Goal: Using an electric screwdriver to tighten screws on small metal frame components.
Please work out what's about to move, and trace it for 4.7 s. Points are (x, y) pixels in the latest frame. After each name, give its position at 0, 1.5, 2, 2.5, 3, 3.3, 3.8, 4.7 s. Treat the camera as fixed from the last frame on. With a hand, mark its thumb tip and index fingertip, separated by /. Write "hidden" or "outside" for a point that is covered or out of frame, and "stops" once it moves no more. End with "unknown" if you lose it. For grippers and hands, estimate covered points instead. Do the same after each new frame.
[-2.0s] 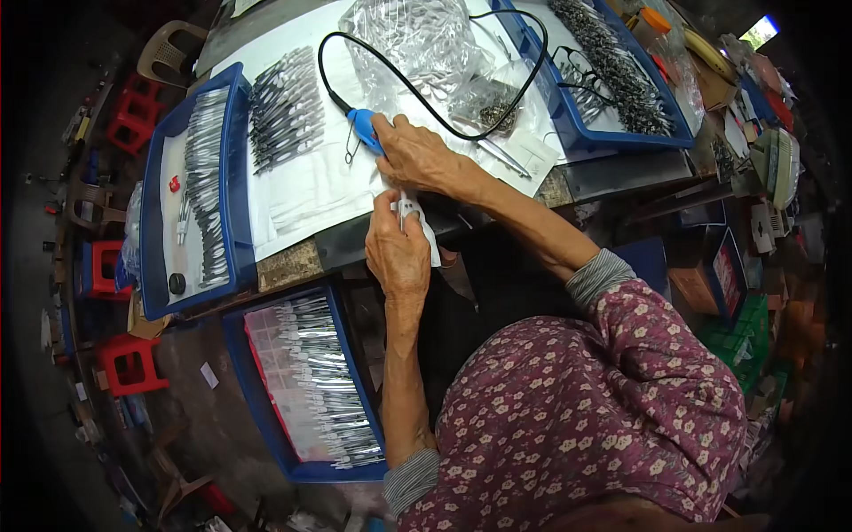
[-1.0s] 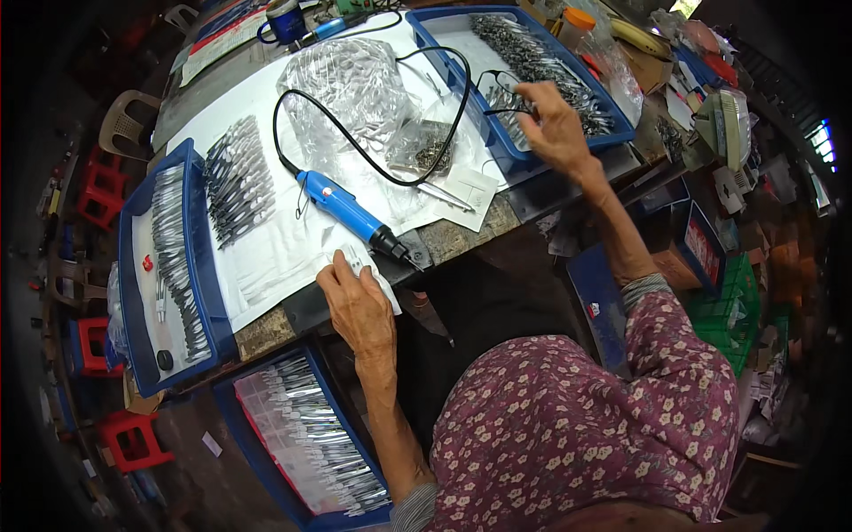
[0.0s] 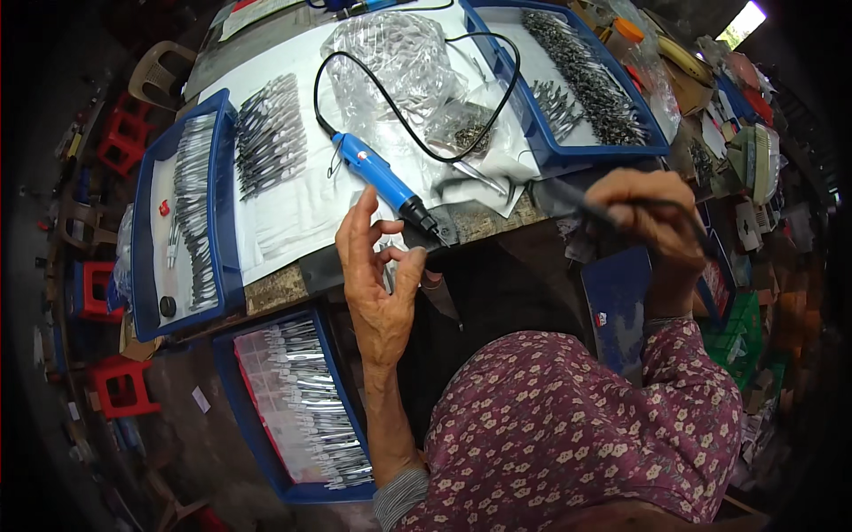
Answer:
black-framed eyeglasses: (606, 213) (427, 404) (402, 427) (434, 427) (462, 444) (489, 478) (632, 505) hidden
left hand: (417, 246)/(379, 197) (390, 517)/(358, 522) outside (398, 527)/(346, 524) outside outside outside outside
right hand: (612, 204)/(594, 191) (629, 395)/(527, 372) (558, 421)/(468, 392) (628, 459)/(553, 393) (615, 488)/(593, 439) (645, 511)/(623, 495) (759, 360)/(750, 386) (719, 335)/(711, 352)

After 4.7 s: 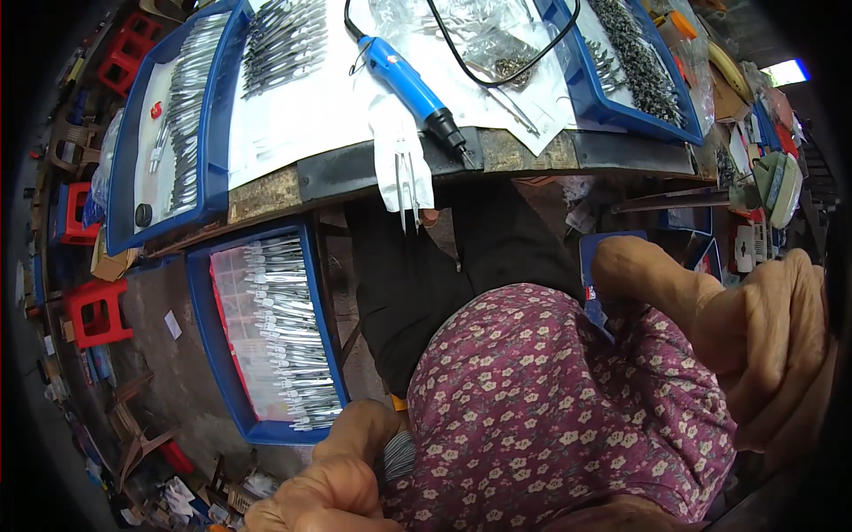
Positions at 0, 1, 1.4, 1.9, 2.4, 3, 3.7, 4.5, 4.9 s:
blue electric screwdriver: (411, 94) (411, 94) (406, 94) (426, 74) (503, 62) (496, 59) (461, 61) (458, 57) (450, 57)
silver metal drawing compass: (405, 182) (405, 182) (405, 182) (405, 167) (399, 146) (375, 218) (410, 202) (413, 194) (412, 193)
left hand: outside outside (393, 203)/(387, 189) (412, 180)/(393, 173) (412, 149)/(387, 152) (379, 189)/(365, 193) (412, 183)/(400, 176) (415, 176)/(398, 165) (416, 174)/(398, 166)
right hand: (778, 317)/(770, 332) (502, 63)/(461, 54) (388, 87)/(401, 62) (415, 63)/(409, 43) (522, 47)/(447, 25) (467, 75)/(442, 3) (394, 99)/(402, 43) (383, 90)/(389, 58) (368, 98)/(373, 66)

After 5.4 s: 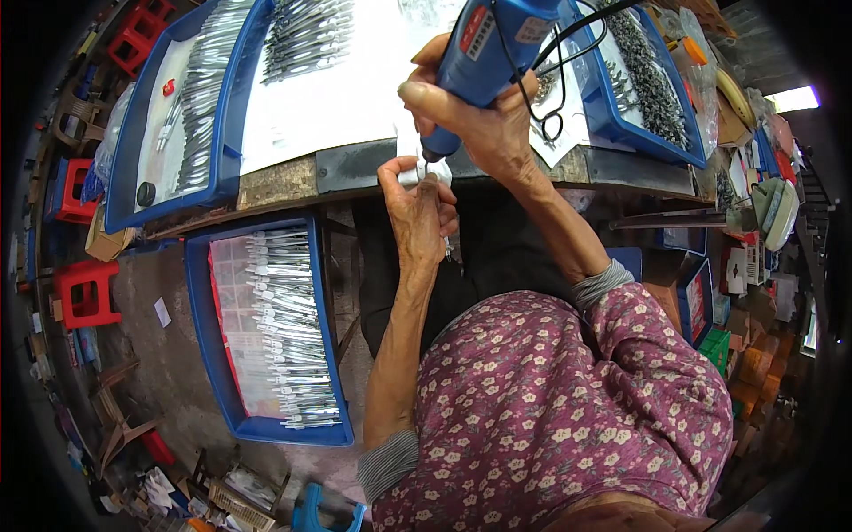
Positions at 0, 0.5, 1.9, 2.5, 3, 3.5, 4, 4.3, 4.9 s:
blue electric screwdriver: (482, 64) (490, 68) (466, 61) (461, 59) (444, 55) (468, 55) (488, 62) (490, 61) (483, 60)
silver metal drawing compass: (430, 193) (432, 192) (432, 196) (432, 199) (432, 197) (436, 193) (419, 203) (345, 256) (269, 322)
left hand: (435, 175)/(416, 165) (435, 177)/(416, 165) (432, 169)/(413, 164) (433, 172)/(414, 166) (431, 177)/(414, 166) (433, 171)/(416, 162) (421, 184)/(408, 173) (337, 245)/(333, 238) (261, 315)/(258, 319)
right hand: (403, 96)/(411, 63) (407, 98)/(411, 87) (390, 99)/(401, 76) (388, 94)/(399, 74) (378, 100)/(397, 90) (397, 97)/(405, 80) (421, 89)/(426, 71) (412, 94)/(419, 72) (410, 98)/(417, 68)

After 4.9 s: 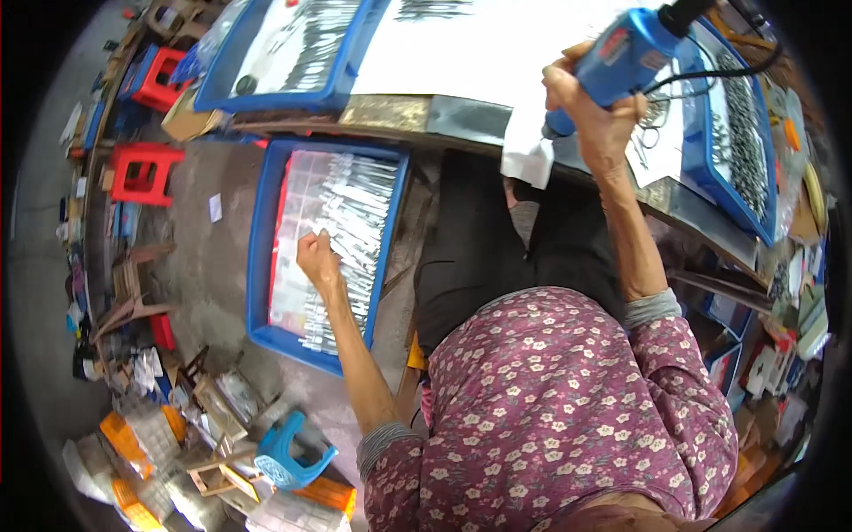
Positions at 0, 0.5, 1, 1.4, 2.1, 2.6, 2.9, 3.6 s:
blue electric screwdriver: (615, 66) (623, 68) (618, 77) (619, 70) (617, 99) (621, 80) (622, 76) (635, 78)
silver metal drawing compass: hidden hidden hidden (443, 14) (443, 14) outside (467, 70) (523, 182)
left hand: (322, 231)/(318, 233) (333, 231)/(322, 233) (333, 236)/(315, 231) (439, 76)/(441, 73) (476, 5)/(481, 1) outside (446, 19)/(449, 19) (533, 155)/(526, 136)
right hand: (544, 75)/(557, 52) (553, 72)/(565, 52) (550, 79)/(563, 62) (549, 74)/(562, 61) (547, 93)/(565, 80) (549, 77)/(567, 62) (551, 76)/(567, 64) (563, 79)/(574, 63)

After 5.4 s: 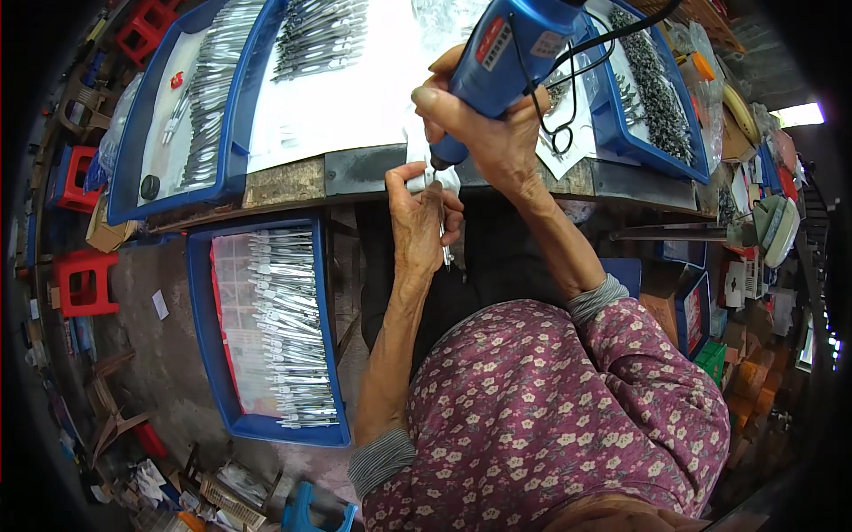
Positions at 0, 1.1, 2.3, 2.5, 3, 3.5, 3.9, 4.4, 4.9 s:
blue electric screwdriver: (495, 69) (488, 66) (471, 64) (468, 72) (519, 69) (516, 80) (524, 95) (530, 90) (516, 111)
silver metal drawing compass: (439, 210) (439, 205) (442, 209) (442, 209) (443, 204) (260, 268) (270, 284) hidden hidden
left hand: (438, 177)/(426, 171) (437, 176)/(425, 171) (440, 175)/(427, 173) (438, 173)/(425, 170) (443, 180)/(430, 171) (260, 272)/(258, 270) (257, 290)/(248, 292) (292, 161)/(290, 148) (349, 49)/(359, 38)
right hand: (420, 96)/(429, 77) (410, 104)/(418, 82) (404, 104)/(412, 93) (397, 109)/(406, 94) (443, 94)/(445, 78) (447, 104)/(450, 80) (446, 113)/(455, 105) (447, 110)/(462, 96) (438, 129)/(448, 106)

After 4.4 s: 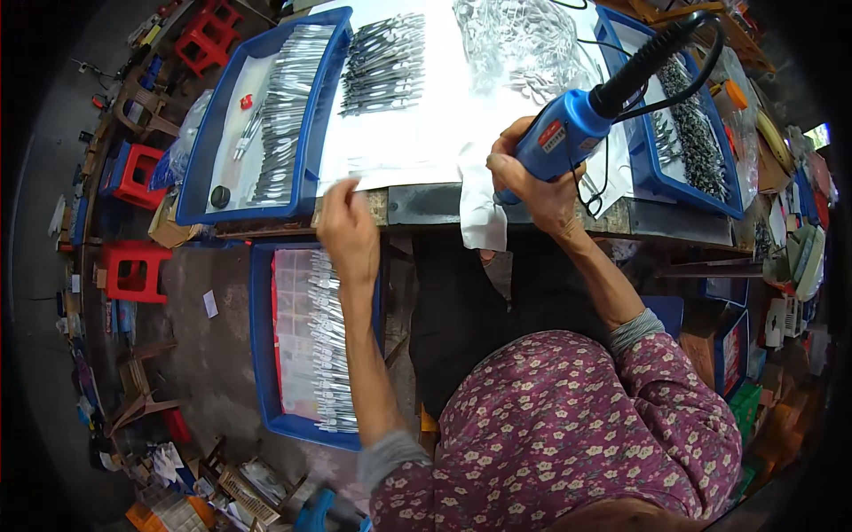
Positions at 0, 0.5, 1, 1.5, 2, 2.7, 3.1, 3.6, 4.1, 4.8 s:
blue electric screwdriver: (559, 141) (548, 160) (554, 159) (557, 139) (557, 131) (555, 127) (549, 125) (528, 127) (530, 124) (528, 120)
silver metal drawing compass: (382, 108) (382, 108) (371, 106) (430, 208) (485, 250) stops
left hand: (356, 195)/(354, 183) (404, 92)/(412, 82) (387, 94)/(395, 83) (411, 157)/(398, 146) (487, 220)/(479, 203) (486, 214)/(474, 204) stops
right hand: (489, 160)/(502, 147) (482, 176)/(490, 156) (483, 174)/(492, 164) (486, 160)/(495, 148) (488, 155)/(498, 140) (490, 153)/(494, 132) (484, 151)/(488, 135) (466, 157)/(470, 152) (467, 154)/(471, 139) (462, 152)/(467, 129)

